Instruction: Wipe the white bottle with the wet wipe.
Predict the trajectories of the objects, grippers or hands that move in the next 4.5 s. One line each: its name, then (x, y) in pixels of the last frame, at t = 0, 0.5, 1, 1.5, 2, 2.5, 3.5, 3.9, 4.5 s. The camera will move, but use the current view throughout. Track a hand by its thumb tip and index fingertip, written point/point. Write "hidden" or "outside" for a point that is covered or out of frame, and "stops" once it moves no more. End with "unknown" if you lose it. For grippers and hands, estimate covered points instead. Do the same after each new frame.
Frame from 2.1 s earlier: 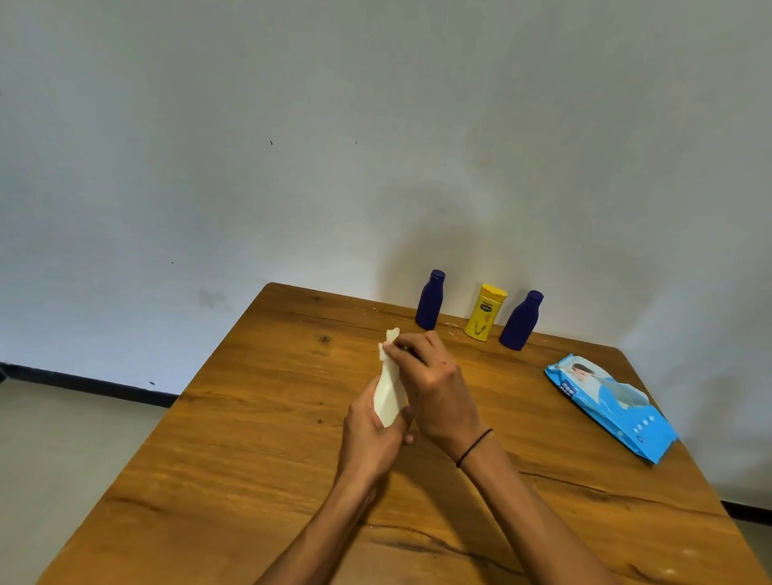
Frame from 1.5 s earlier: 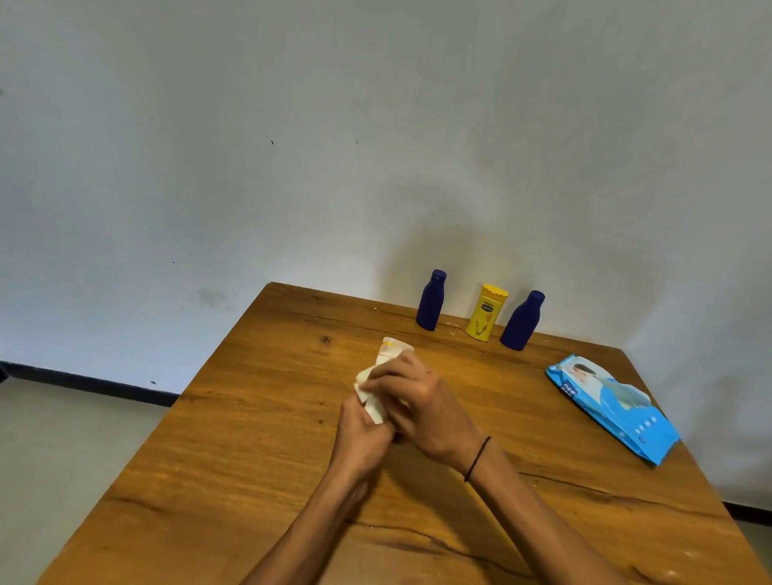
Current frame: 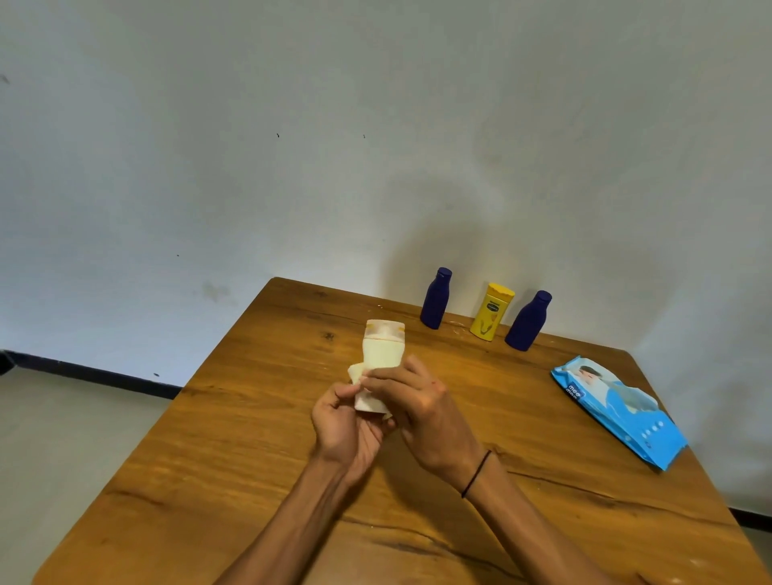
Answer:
crumpled white wet wipe: (358, 375) (367, 343) (368, 359) (360, 398) (392, 365) (392, 371) (377, 371) (359, 404) (372, 408)
left hand: (360, 382)/(388, 373) (355, 363)/(389, 369) (338, 370)/(390, 376) (336, 367)/(387, 378) (351, 365)/(392, 370) (351, 367)/(394, 374) (359, 373)/(394, 381) (349, 377)/(389, 383) (357, 379)/(392, 386)
right hand: (381, 405)/(368, 378) (381, 359)/(378, 333) (386, 372)/(380, 349) (389, 403)/(370, 395) (405, 356)/(391, 346) (395, 380)/(391, 361) (386, 380)/(376, 365) (368, 404)/(357, 392) (380, 407)/(368, 392)

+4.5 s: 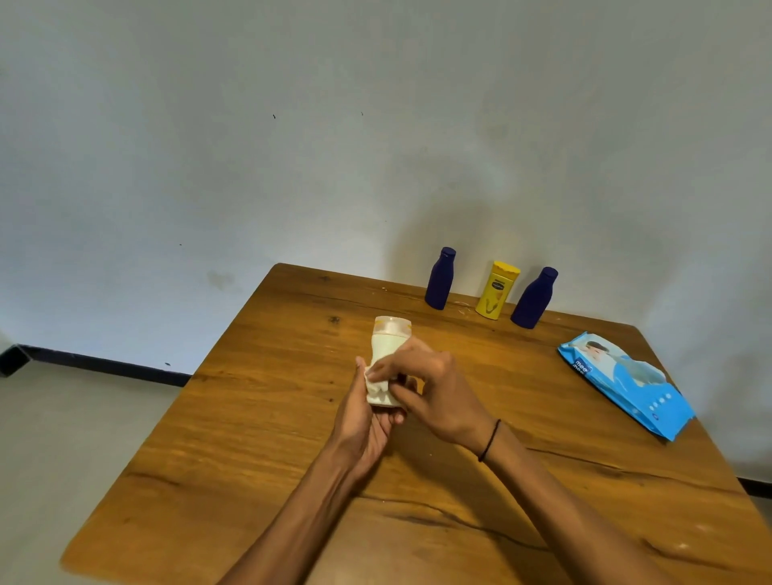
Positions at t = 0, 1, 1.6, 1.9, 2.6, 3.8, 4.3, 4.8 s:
crumpled white wet wipe: (379, 387) (393, 385) (396, 388) (410, 337) (406, 347) (396, 339) (397, 368) (397, 344)
left hand: (363, 359)/(399, 366) (362, 355)/(393, 359) (361, 353)/(392, 360) (373, 356)/(402, 363) (378, 346)/(392, 334) (401, 343)/(424, 348) (392, 342)/(421, 339) (373, 350)/(410, 363)
right hand: (387, 386)/(374, 372) (403, 385)/(392, 370) (403, 385)/(394, 372) (418, 339)/(411, 323) (414, 354)/(410, 333) (408, 346)/(405, 328) (408, 372)/(404, 356) (397, 351)/(398, 340)

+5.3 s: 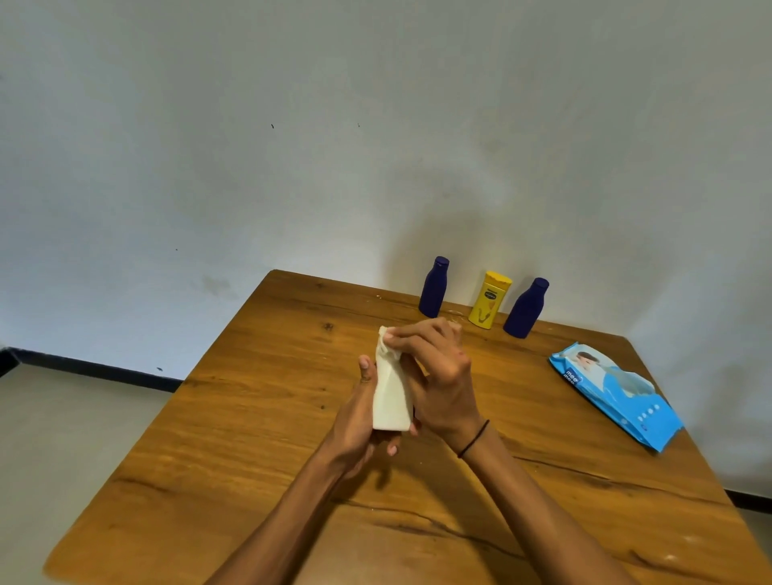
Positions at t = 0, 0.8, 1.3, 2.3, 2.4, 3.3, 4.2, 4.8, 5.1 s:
white bottle: (391, 381) (393, 379) (388, 373) (389, 374) (382, 370) (373, 365) (378, 370) (376, 365) (386, 372)
crumpled white wet wipe: (387, 341) (388, 337) (387, 390) (397, 339) (393, 361) (384, 402) (372, 404) (380, 401) (392, 347)
left hand: (369, 361)/(404, 373) (380, 355)/(406, 366) (375, 352)/(403, 367) (374, 350)/(402, 357) (365, 349)/(396, 359) (351, 346)/(377, 360) (365, 338)/(408, 352) (360, 343)/(384, 355) (369, 349)/(392, 354)
right hand: (393, 353)/(394, 338) (395, 342)/(398, 330) (397, 389)/(392, 376) (408, 345)/(409, 332) (407, 369)/(403, 354) (395, 403)/(388, 391) (385, 401)/(375, 391) (384, 405)/(384, 392) (401, 346)/(402, 339)

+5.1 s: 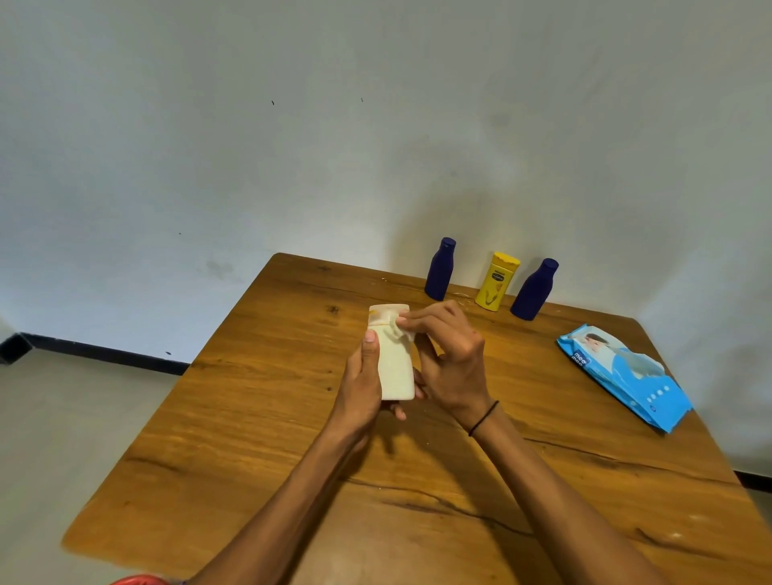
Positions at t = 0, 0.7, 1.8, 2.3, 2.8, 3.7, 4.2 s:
white bottle: (393, 353) (398, 357) (384, 352) (393, 359) (393, 356) (398, 362) (375, 354)
crumpled white wet wipe: (399, 328) (410, 314) (383, 355) (397, 326) (388, 380) (407, 320) (390, 377)
right hand: (408, 328)/(408, 320) (422, 322)/(419, 309) (395, 362)/(388, 349) (405, 333)/(405, 319) (396, 384)/(392, 369) (420, 328)/(417, 313) (399, 381)/(391, 365)

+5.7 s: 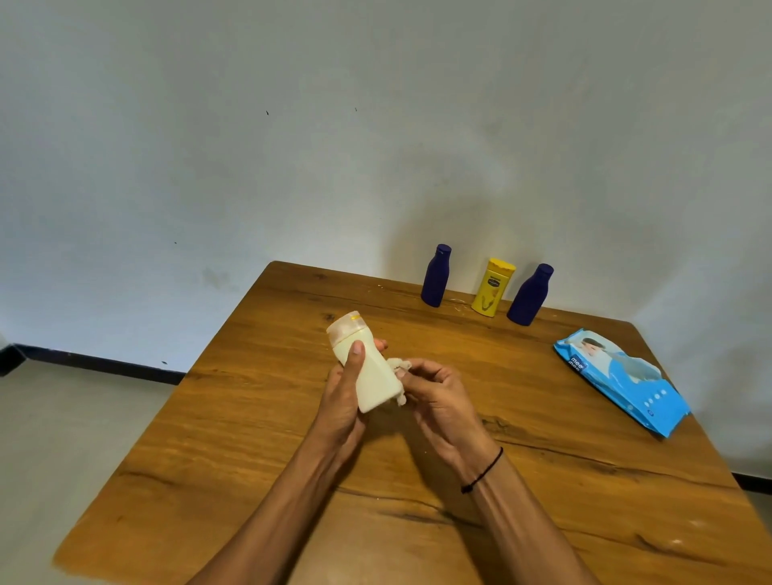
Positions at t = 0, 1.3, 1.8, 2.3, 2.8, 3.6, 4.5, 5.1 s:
white bottle: (365, 363) (370, 365) (368, 364) (375, 374) (375, 378) (378, 383) (385, 376) (375, 378)
crumpled white wet wipe: (399, 372) (390, 368) (369, 373) (382, 345) (381, 345) (398, 361) (397, 350) (382, 369)
left hand: (369, 343)/(385, 345) (357, 355)/(384, 340) (359, 356)/(388, 344) (372, 367)/(390, 357) (383, 370)/(391, 352) (364, 365)/(363, 332) (388, 355)/(399, 345) (362, 352)/(387, 365)
right hand: (391, 376)/(389, 363) (401, 378)/(394, 358) (379, 387)/(373, 362) (383, 361)/(385, 341) (386, 348)/(386, 342) (400, 349)/(403, 348) (399, 347)/(400, 344) (390, 374)/(388, 363)

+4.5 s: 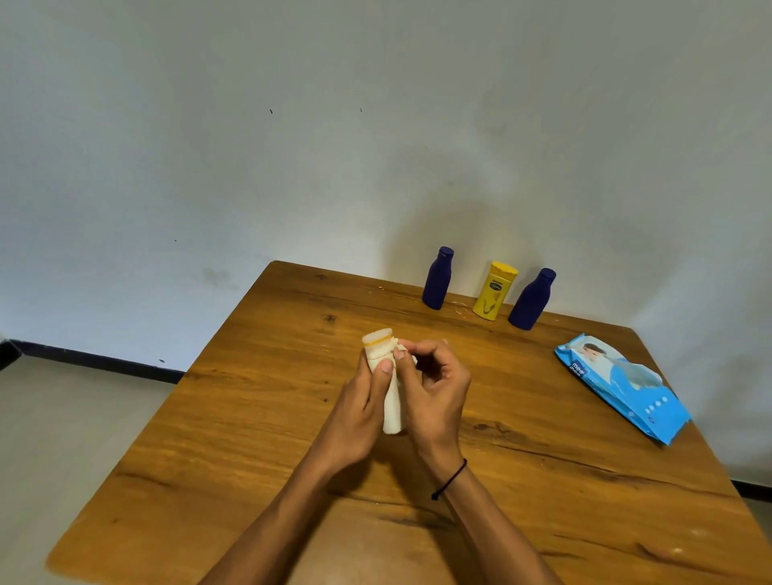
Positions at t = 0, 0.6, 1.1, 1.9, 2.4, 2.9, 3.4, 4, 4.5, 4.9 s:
white bottle: (386, 380) (376, 382) (376, 377) (361, 365) (361, 355) (353, 344) (354, 353) (374, 379) (374, 385) (378, 388)
crumpled white wet wipe: (399, 353) (383, 372) (392, 365) (394, 387) (388, 397) (387, 380) (386, 361) (386, 355) (376, 356) (383, 363)
left hand: (390, 358)/(401, 349) (364, 355)/(389, 368) (362, 350)/(387, 362) (353, 353)/(371, 346) (360, 353)/(356, 332) (358, 354)/(331, 332) (372, 361)/(340, 338) (372, 356)/(376, 342) (393, 387)/(391, 355) (396, 390)/(396, 361)
right hand: (401, 350)/(402, 347) (391, 378)/(389, 367) (398, 373)/(397, 365) (392, 377)/(390, 376) (383, 382)/(363, 376) (389, 378)/(388, 370) (396, 360)/(396, 352) (396, 362)/(395, 347) (391, 364)/(381, 350) (394, 366)/(389, 358)

